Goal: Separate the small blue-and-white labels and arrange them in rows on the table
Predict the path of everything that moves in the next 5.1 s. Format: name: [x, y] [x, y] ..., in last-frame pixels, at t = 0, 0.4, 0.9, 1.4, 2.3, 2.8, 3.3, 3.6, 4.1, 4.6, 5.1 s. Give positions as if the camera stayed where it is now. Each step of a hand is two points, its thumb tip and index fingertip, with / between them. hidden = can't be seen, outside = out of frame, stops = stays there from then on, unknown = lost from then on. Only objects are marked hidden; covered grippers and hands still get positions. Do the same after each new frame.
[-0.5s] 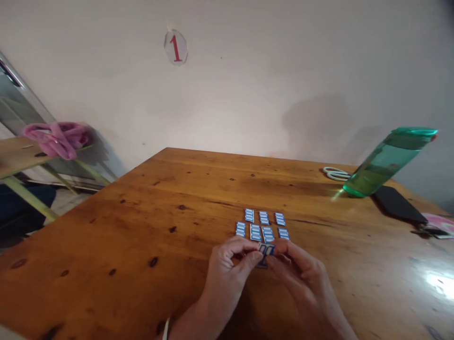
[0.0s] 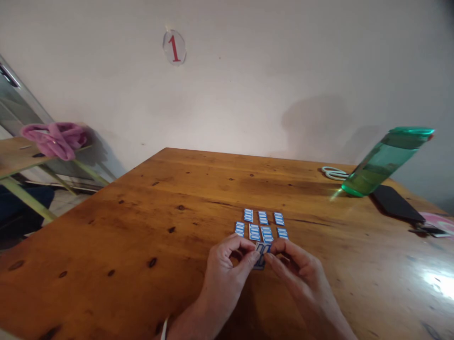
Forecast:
small bunch of blue-and-white labels: [262, 253] [262, 254] [272, 257] [282, 254] [277, 264] [275, 263] [273, 262] [272, 269] stops
pile of blue-and-white labels: [259, 228] [259, 228] [259, 228] [259, 228] [259, 228] [259, 228] [259, 228] [259, 228] [243, 222] [250, 239] [228, 263]
left hand: [259, 251]/[261, 261] [260, 252]/[261, 261] [249, 239]/[250, 236] [240, 233]/[242, 230] outside unknown
right hand: [265, 253]/[267, 263] [267, 254]/[268, 262] [273, 249]/[280, 260] [285, 246]/[292, 257] [283, 258]/[284, 264] [286, 259]/[279, 259] [279, 253]/[280, 261] [296, 223]/[292, 235] [301, 224]/[294, 231] [301, 227]/[295, 236] [293, 230]/[290, 238]

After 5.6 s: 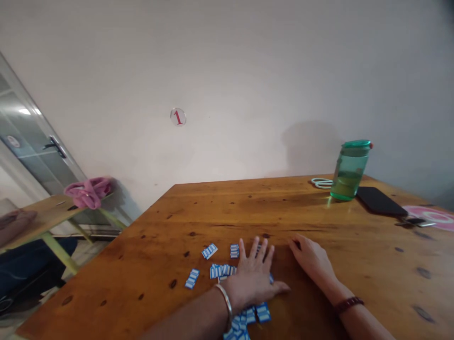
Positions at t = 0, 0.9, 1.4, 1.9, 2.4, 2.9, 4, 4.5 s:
pile of blue-and-white labels: [228, 276] [244, 298] [238, 288] [238, 288] [238, 288] [238, 288] [241, 292] [224, 286]
blue-and-white label piece: hidden hidden [210, 254] [214, 253] [219, 248] [223, 252] hidden hidden
left hand: [287, 282]/[273, 246] [250, 279]/[240, 248] [211, 245]/[211, 243] [213, 254]/[213, 251] [222, 245]/[210, 259] [221, 251]/[221, 249] [248, 261]/[242, 240] [237, 286]/[228, 251]

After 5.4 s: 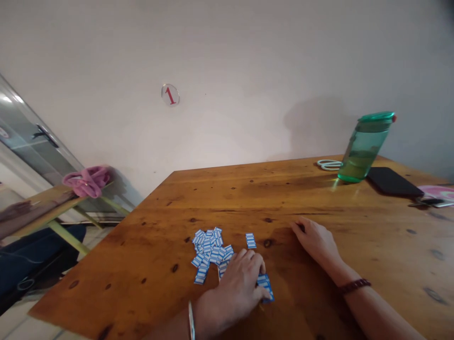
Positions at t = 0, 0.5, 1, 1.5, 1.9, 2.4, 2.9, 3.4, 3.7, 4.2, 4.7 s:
pile of blue-and-white labels: [211, 252] [211, 252] [211, 252] [211, 252] [211, 252] [211, 252] [227, 269] [243, 267] [241, 262] [227, 257] [225, 263]
blue-and-white label piece: [263, 282] [264, 283] [256, 268] [255, 264] [261, 265] [263, 272] [262, 276] [262, 276] [262, 276] hidden hidden
left hand: [270, 293]/[264, 280] [259, 282]/[263, 283] [253, 269]/[245, 284] [247, 278]/[248, 277] [254, 261]/[256, 260] [254, 261]/[258, 265] [229, 255]/[222, 237] [250, 300]/[237, 250] [256, 322]/[255, 269] [259, 274]/[251, 237] [282, 329]/[289, 301]

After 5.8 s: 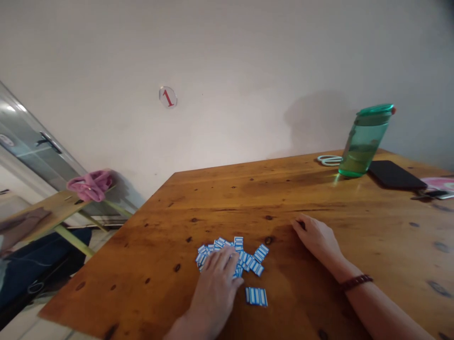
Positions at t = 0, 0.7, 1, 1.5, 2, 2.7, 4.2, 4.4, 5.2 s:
pile of blue-and-white labels: [231, 255] [241, 274] [222, 268] [229, 267] [237, 275] [243, 280] [232, 278] [232, 276] [229, 269]
left hand: [240, 279]/[239, 260] [240, 313]/[231, 262] [258, 325]/[256, 274] [264, 321]/[262, 273] [261, 325]/[260, 272] [220, 260]/[210, 235] [221, 277]/[218, 249] [220, 279]/[218, 249] [225, 284]/[221, 250]
right hand: [294, 221]/[296, 228] [294, 222]/[297, 229] [295, 222]/[297, 229] [294, 222]/[296, 229] [294, 222]/[297, 230] [293, 222]/[297, 230] [252, 285]/[244, 251] [252, 303]/[243, 265] [253, 325]/[229, 295]

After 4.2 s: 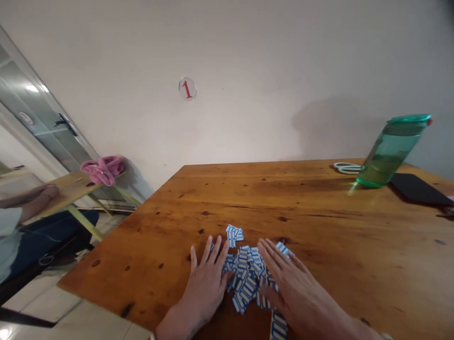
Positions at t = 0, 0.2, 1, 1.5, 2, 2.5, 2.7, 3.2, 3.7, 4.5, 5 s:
pile of blue-and-white labels: [247, 272] [246, 271] [244, 264] [246, 262] [245, 263] [246, 260] [245, 259] [253, 265] [248, 256] [255, 265] [258, 262]
left hand: [234, 270]/[230, 243] [233, 272]/[230, 243] [238, 277]/[235, 244] [240, 283]/[236, 245] [245, 298]/[239, 247] [230, 275]/[234, 244] [231, 280]/[236, 245] [242, 281]/[230, 244] [239, 254]/[235, 230] [247, 264]/[243, 234] [242, 253]/[237, 228]
right hand: [266, 281]/[258, 248] [264, 299]/[255, 261] [265, 320]/[242, 288] [263, 327]/[243, 307] [264, 309]/[254, 281] [265, 308]/[248, 287] [265, 308]/[245, 285] [271, 292]/[270, 255] [249, 327]/[239, 276] [273, 280]/[263, 250] [284, 259]/[279, 237]

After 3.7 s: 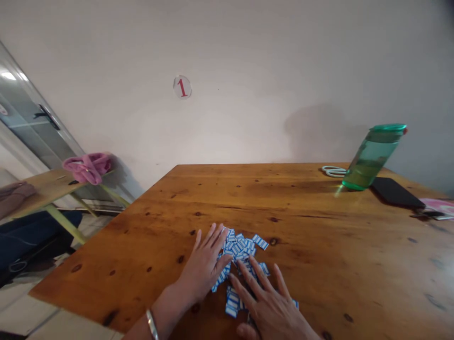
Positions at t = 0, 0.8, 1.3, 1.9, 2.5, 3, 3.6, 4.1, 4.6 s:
pile of blue-and-white labels: [239, 257] [246, 266] [249, 264] [253, 266] [241, 266] [255, 268] [260, 272] stops
blue-and-white label piece: hidden hidden hidden hidden hidden [264, 253] [270, 256] [279, 248] [262, 240]
left hand: [230, 256]/[227, 231] [238, 265]/[235, 235] [233, 255]/[229, 229] [239, 273]/[237, 237] [230, 302]/[222, 258] [231, 275]/[232, 247] [269, 251]/[275, 252] [263, 233]/[268, 237] [263, 233]/[266, 242]
right hand: [239, 329]/[230, 277] [264, 280]/[255, 250] [275, 259]/[270, 238] [275, 267]/[263, 244] [263, 306]/[246, 271] [291, 264]/[289, 274] [285, 280]/[276, 274] [274, 248]/[276, 265] [266, 233]/[264, 248]

